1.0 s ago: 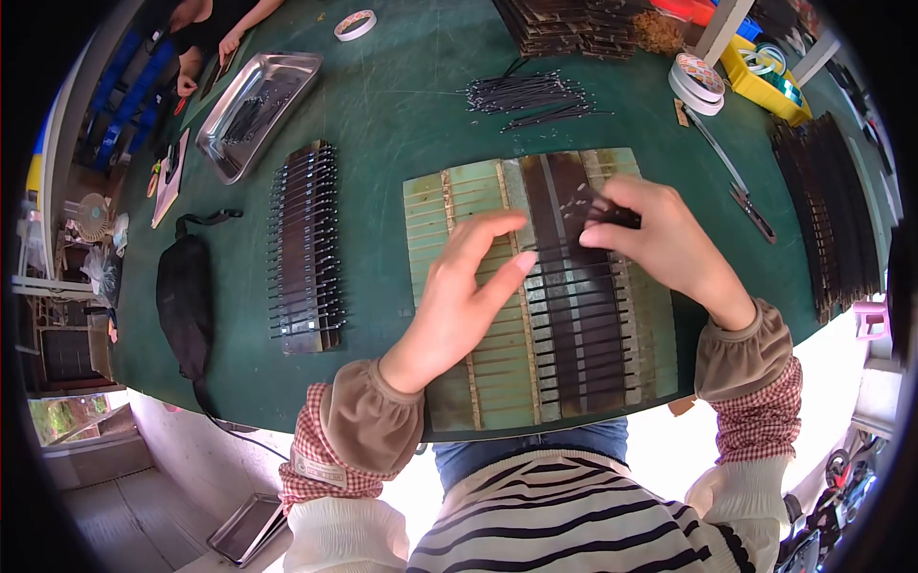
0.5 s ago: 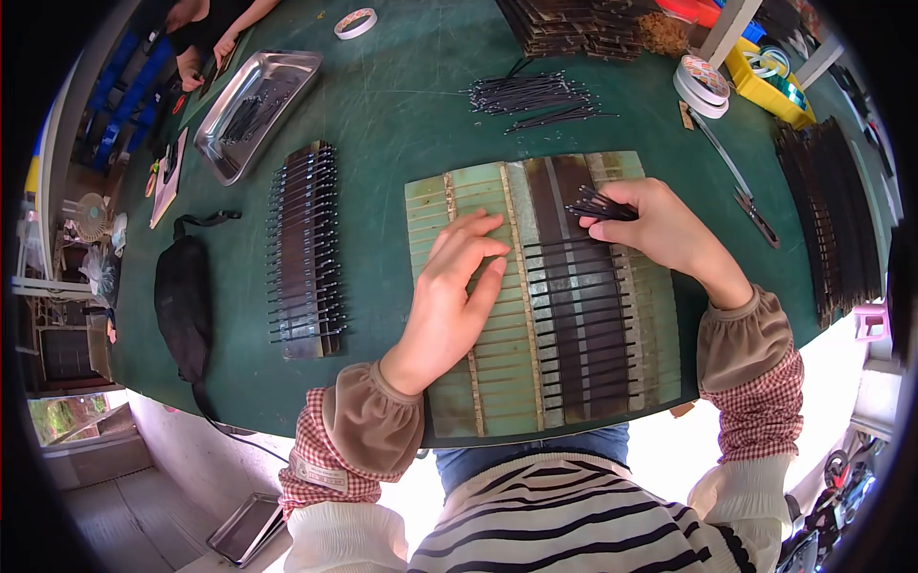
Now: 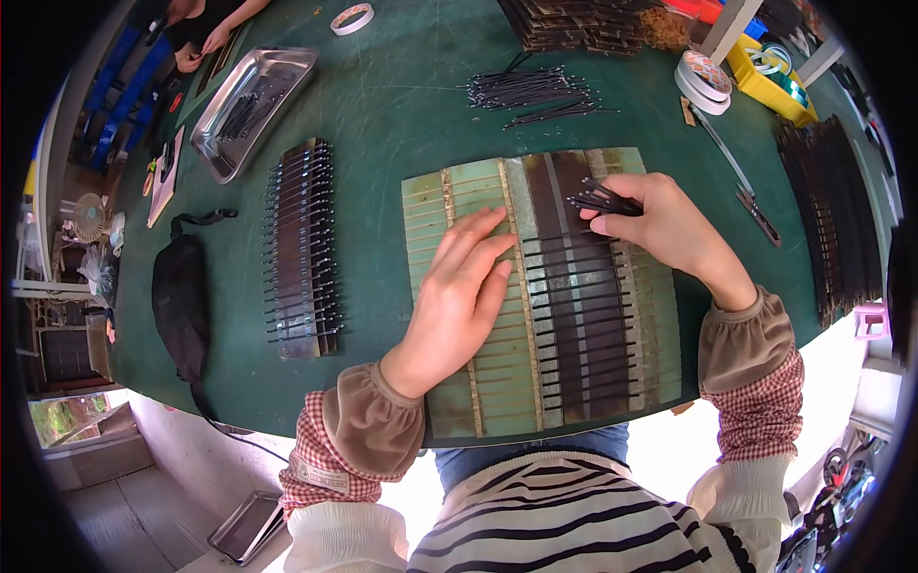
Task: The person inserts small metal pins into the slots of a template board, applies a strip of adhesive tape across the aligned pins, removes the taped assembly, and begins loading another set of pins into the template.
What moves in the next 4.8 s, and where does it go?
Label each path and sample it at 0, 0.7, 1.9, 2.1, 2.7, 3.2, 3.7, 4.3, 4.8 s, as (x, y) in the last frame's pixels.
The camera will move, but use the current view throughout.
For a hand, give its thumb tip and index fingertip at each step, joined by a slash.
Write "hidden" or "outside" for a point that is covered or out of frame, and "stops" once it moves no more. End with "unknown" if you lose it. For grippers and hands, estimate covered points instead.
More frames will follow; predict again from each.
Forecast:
bunch of thin black metal pins: (607, 202) (613, 194) (590, 196) (586, 207) (602, 184) (584, 190) (613, 171) (599, 171) (589, 177)
left hand: (504, 267)/(513, 240) (518, 271)/(528, 232) (500, 252)/(509, 230) (517, 262)/(530, 233) (518, 227)/(521, 219) (500, 245)/(509, 217) (522, 226)/(523, 201) (494, 220)/(499, 211) (509, 235)/(523, 201)
right hand: (594, 223)/(596, 210) (610, 211)/(605, 193) (580, 214)/(581, 198) (584, 220)/(584, 202) (578, 206)/(582, 205) (573, 206)/(574, 192) (597, 189)/(593, 183) (580, 189)/(576, 180) (580, 189)/(577, 174)

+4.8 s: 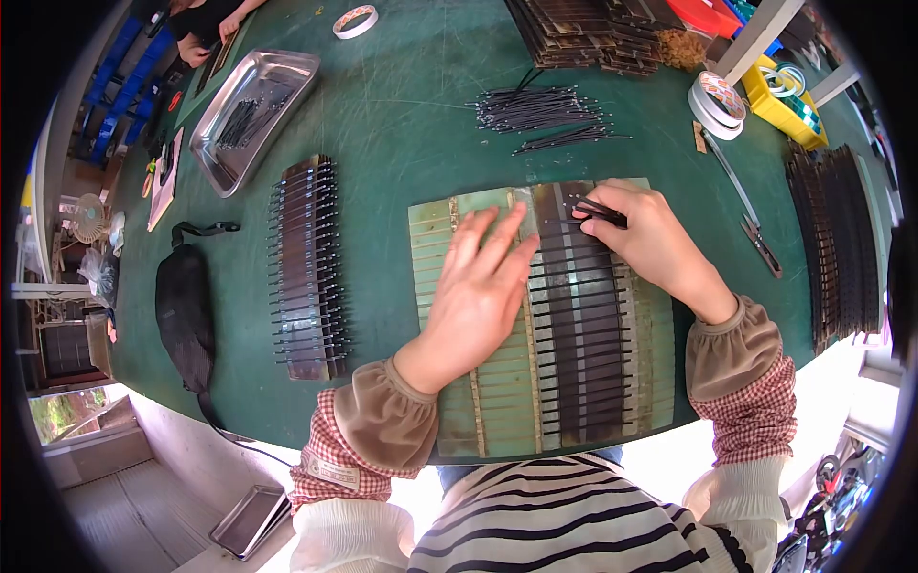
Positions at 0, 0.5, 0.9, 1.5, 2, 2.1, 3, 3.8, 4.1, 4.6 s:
bunch of thin black metal pins: (598, 212) (606, 215) (596, 195) (621, 189) (609, 195) (602, 190) (618, 187) (626, 182) (603, 205) (592, 175)
left hand: (516, 270)/(532, 237) (537, 244)/(536, 236) (503, 247)/(507, 236) (521, 257)/(523, 220) (518, 228)/(521, 221) (506, 227)/(508, 215) (500, 249)/(520, 215) (513, 241)/(521, 213) (540, 228)/(532, 223) (495, 223)/(501, 208)
right hand: (588, 224)/(586, 208) (583, 234)/(591, 223) (579, 213)/(584, 204) (607, 200)/(602, 187) (585, 203)/(587, 199) (583, 203)/(585, 195) (597, 200)/(608, 189) (613, 195)/(600, 182) (581, 220)/(572, 208) (573, 194)/(571, 183)

